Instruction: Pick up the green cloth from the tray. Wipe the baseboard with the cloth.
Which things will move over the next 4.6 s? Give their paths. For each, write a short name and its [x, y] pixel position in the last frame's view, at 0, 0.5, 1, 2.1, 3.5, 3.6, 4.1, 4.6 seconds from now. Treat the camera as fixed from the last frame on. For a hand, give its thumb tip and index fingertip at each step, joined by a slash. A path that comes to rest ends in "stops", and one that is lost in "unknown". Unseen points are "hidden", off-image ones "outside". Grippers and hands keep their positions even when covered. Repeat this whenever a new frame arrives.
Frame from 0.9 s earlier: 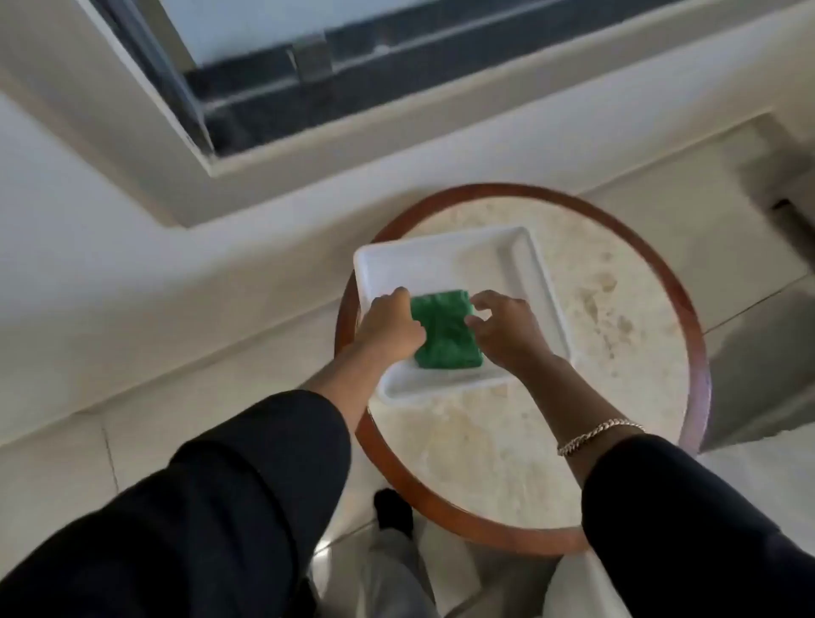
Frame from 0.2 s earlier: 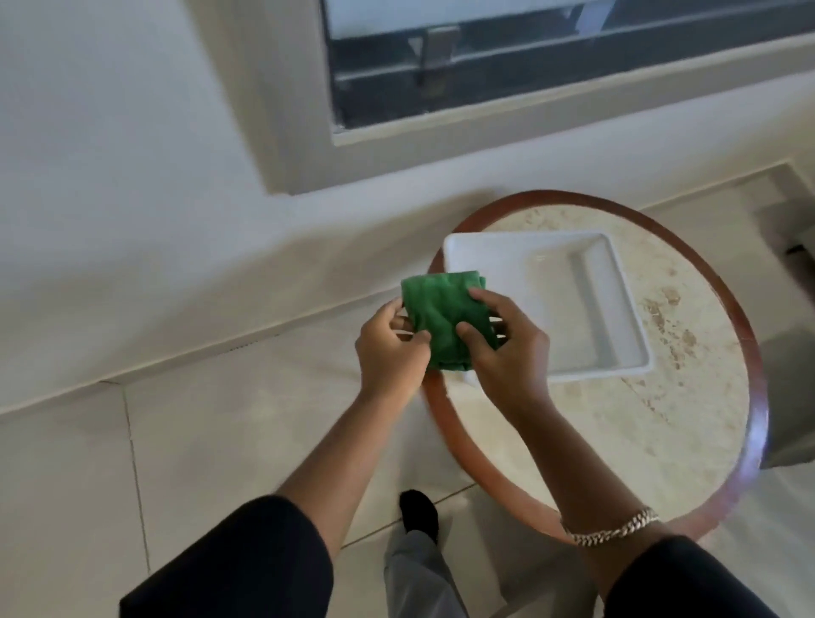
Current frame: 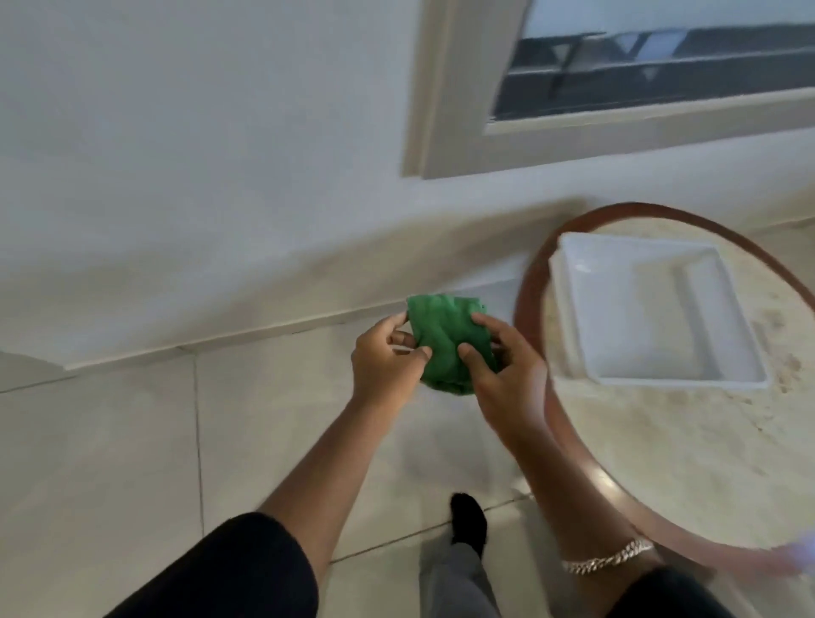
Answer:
green folded cloth: [451, 342] [279, 387] [290, 355] [315, 345] [345, 338] [319, 342] [342, 341] [320, 341]
left hand: [434, 351]/[416, 313] [267, 402]/[265, 387] [264, 377]/[248, 356] [263, 374]/[245, 352] stops
right hand: [462, 351]/[472, 319] [284, 388]/[285, 369] [296, 349]/[300, 340] [302, 345]/[309, 337] [335, 329]/[338, 329] [308, 337]/[310, 336] [332, 333]/[335, 334] [311, 342]/[313, 337]

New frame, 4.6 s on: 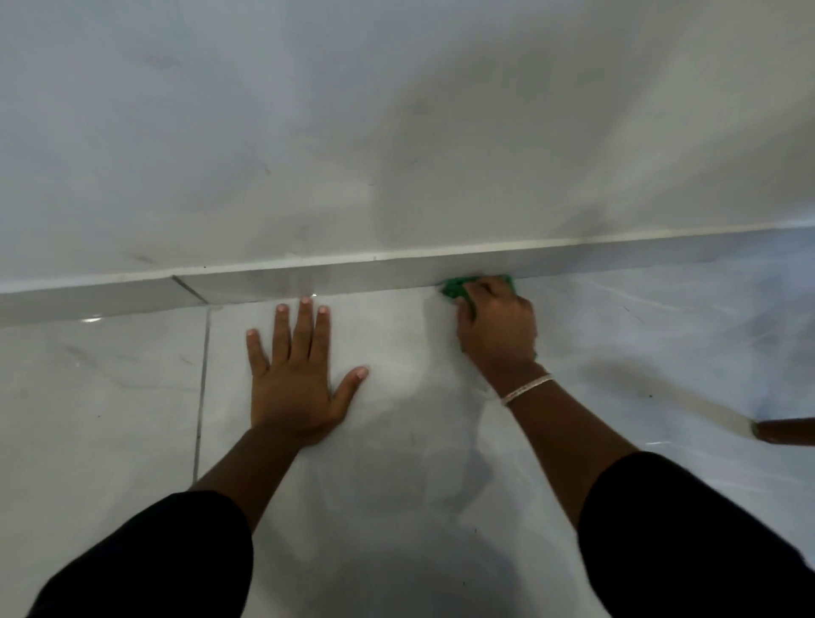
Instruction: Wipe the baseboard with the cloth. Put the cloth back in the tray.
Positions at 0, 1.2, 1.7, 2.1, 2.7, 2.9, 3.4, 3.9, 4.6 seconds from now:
green folded cloth: [486, 310] [454, 314] [440, 317] [474, 322] [464, 320] [425, 320] [379, 324] [367, 434] hidden
left hand: [361, 368]/[321, 311] [360, 368]/[320, 311] [363, 367]/[324, 312] [360, 368]/[321, 309] [358, 370]/[321, 312] [358, 373]/[321, 313] [356, 381]/[325, 318] [355, 388]/[375, 376] unknown
right hand: [469, 310]/[470, 301] [440, 325]/[434, 302] [418, 331]/[413, 306] [433, 321]/[443, 303] [425, 320]/[432, 302] [401, 332]/[397, 307] [344, 326]/[346, 311] [393, 399]/[374, 341] unknown

